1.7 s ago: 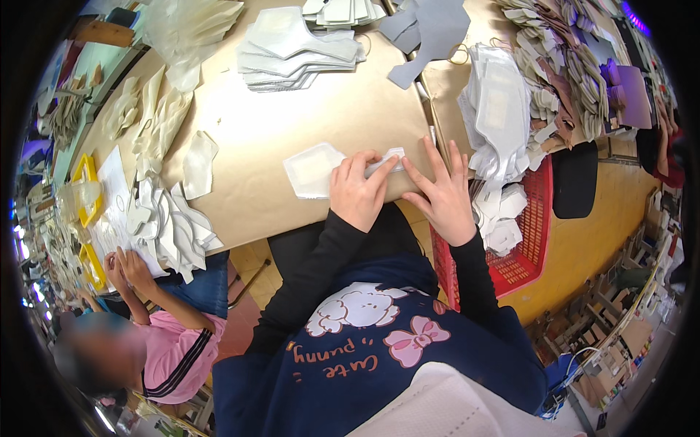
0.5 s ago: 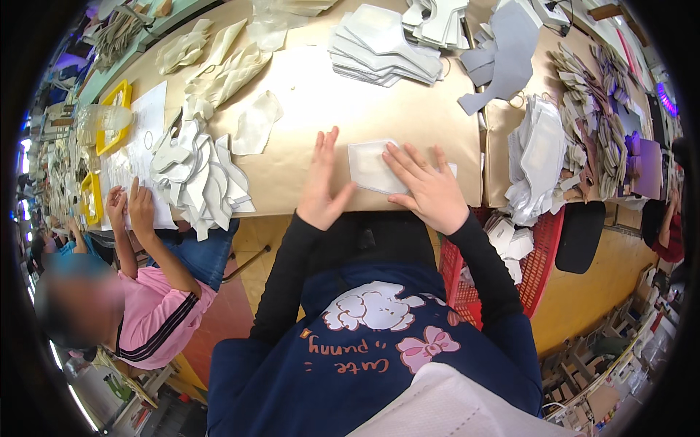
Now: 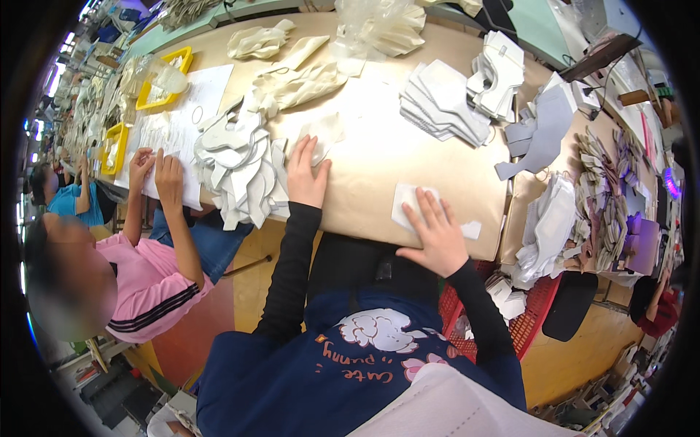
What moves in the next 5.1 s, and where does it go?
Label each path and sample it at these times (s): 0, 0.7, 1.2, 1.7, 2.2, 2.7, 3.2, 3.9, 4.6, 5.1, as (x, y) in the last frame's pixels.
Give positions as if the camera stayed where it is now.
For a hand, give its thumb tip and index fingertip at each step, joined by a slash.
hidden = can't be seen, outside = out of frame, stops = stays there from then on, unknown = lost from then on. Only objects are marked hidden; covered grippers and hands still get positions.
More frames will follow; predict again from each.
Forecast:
grey fabric piece: (416, 209) (445, 91) (446, 93) (446, 93) (446, 93) hidden hidden hidden hidden hidden
translucent backing film: (319, 135) (347, 148) (396, 182) (401, 189) (318, 123) (295, 146) stops
stack of grey fabric pieces: (441, 104) (441, 104) (441, 104) (441, 104) (441, 104) (427, 102) (410, 140) (430, 198) (406, 179) (403, 170)
rubber band: hidden hidden hidden hidden hidden (492, 138) (492, 138) (492, 138) (486, 138) (495, 156)
left hand: (326, 162)/(315, 139) (323, 161)/(325, 153) (385, 210)/(398, 196) (351, 191)/(369, 178) (320, 142)/(327, 126) (424, 95)/(401, 65) (395, 147)/(388, 106) (405, 184)/(396, 154) (384, 169)/(399, 160) (382, 164)/(399, 155)
right hand: (404, 247)/(407, 204) (421, 141)/(428, 103) (405, 193)/(406, 178) (454, 197)/(452, 184) (466, 180)/(468, 168) (436, 137)/(448, 115) (426, 157)/(439, 130) (427, 211)/(431, 177) (471, 147)/(479, 139) (500, 150)/(497, 149)

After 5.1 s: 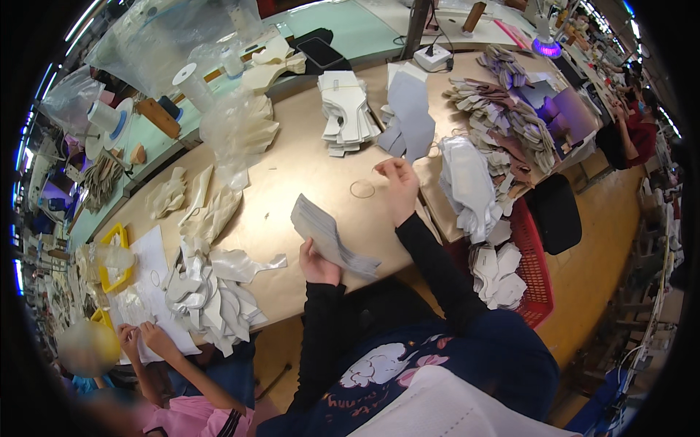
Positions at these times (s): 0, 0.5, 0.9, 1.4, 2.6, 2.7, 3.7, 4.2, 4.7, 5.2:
stack of grey fabric pieces: (324, 233) (350, 234) (475, 183) (459, 173) (355, 209) (348, 209) (335, 245) (323, 247) (339, 252) (342, 239)
left hand: (306, 239)/(316, 223) (330, 240)/(331, 223) (421, 184)/(421, 190) (459, 175)/(451, 176) (370, 237)/(342, 198) (364, 245)/(326, 194) (361, 265)/(343, 199) (353, 262)/(331, 206) (370, 270)/(348, 212) (356, 262)/(342, 202)
right hand: (385, 162)/(383, 163) (360, 240)/(364, 209) (482, 189)/(478, 174) (462, 185)/(483, 167) (415, 196)/(399, 169) (419, 196)/(403, 166) (392, 207)/(391, 179) (377, 196)/(369, 175) (375, 204)/(357, 192) (374, 192)/(355, 185)

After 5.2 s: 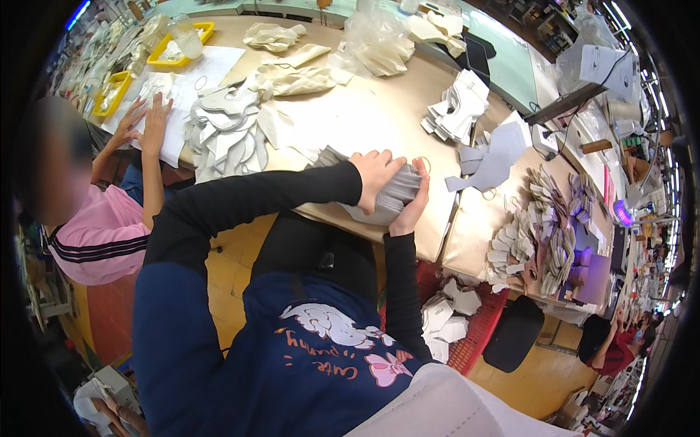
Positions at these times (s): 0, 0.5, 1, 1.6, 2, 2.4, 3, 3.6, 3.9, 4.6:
stack of grey fabric pieces: (374, 186) (368, 174) (351, 253) (331, 284) (337, 174) (360, 228) (333, 248) (325, 241) (329, 228) (328, 288)
rubber band: (423, 165) (423, 165) (423, 165) (423, 165) (423, 165) (423, 165) (423, 165) (420, 167) (389, 199) hidden
left hand: (366, 212)/(400, 162) (386, 177)/(388, 135) (325, 211)/(362, 217) (374, 257)/(387, 239) (304, 147)/(344, 138) (330, 186)/(364, 186) (311, 196)/(340, 196) (309, 198)/(337, 197) (314, 198)/(341, 198) (358, 255)/(374, 262)
right hand: (428, 178)/(417, 161) (469, 210)/(474, 194) (410, 223)/(405, 191) (375, 308)/(346, 259) (545, 305)/(560, 281) (400, 197)/(393, 180) (381, 232)/(373, 225) (417, 183)/(422, 180) (388, 199)/(390, 190) (367, 328)/(318, 260)

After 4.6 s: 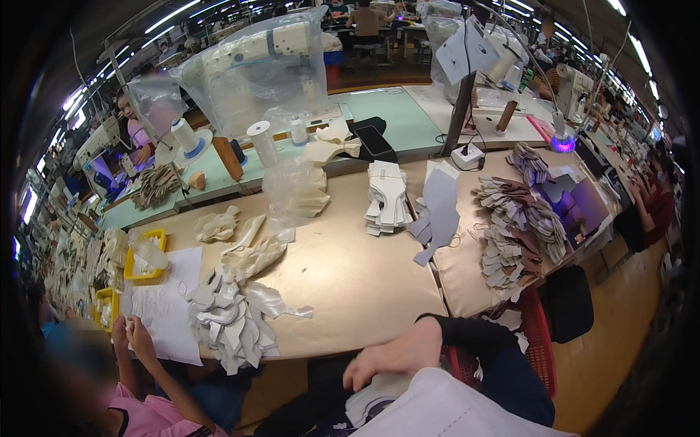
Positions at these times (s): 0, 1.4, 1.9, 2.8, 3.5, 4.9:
stack of grey fabric pieces: (377, 397) (366, 368) (367, 372) (443, 309) (466, 357) hidden
rubber band: hidden hidden (380, 373) (452, 314) hidden hidden
left hand: (386, 360)/(404, 355) (341, 371)/(368, 343) (368, 370)/(363, 338) (343, 333)/(344, 309) (342, 319)/(344, 315) (365, 324)/(367, 321)
right hand: (423, 405)/(352, 384) (408, 359)/(372, 320) (404, 402)/(378, 391) (463, 325)/(457, 300) (470, 347)/(467, 343) (384, 211)/(408, 180)

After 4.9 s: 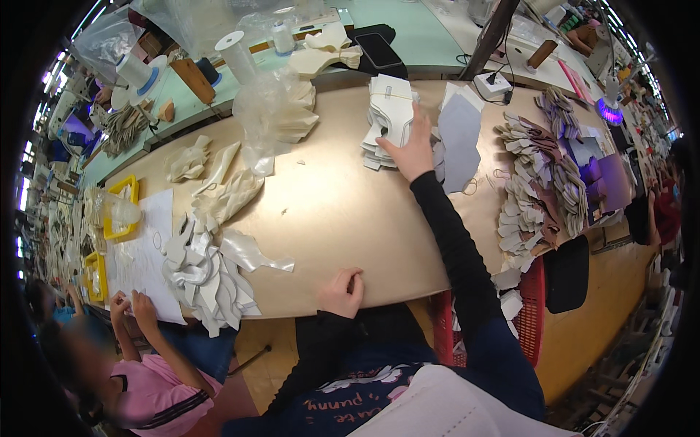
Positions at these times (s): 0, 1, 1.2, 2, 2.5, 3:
banded bundle of white fabric pieces: (389, 120) (400, 211) (399, 222) stops
rubber band: (500, 176) (500, 176) (500, 176) (486, 184) (483, 245) (426, 195)
left hand: (356, 275)/(358, 272) (350, 270)/(340, 255) (364, 269)/(358, 255) (360, 268)/(355, 255) (371, 259)/(364, 243) (345, 329)/(340, 314)
right hand: (387, 138)/(421, 103) (424, 229)/(428, 193) (437, 242)/(436, 212) (466, 192)/(471, 190) (479, 237)/(486, 229) (422, 202)/(423, 185)

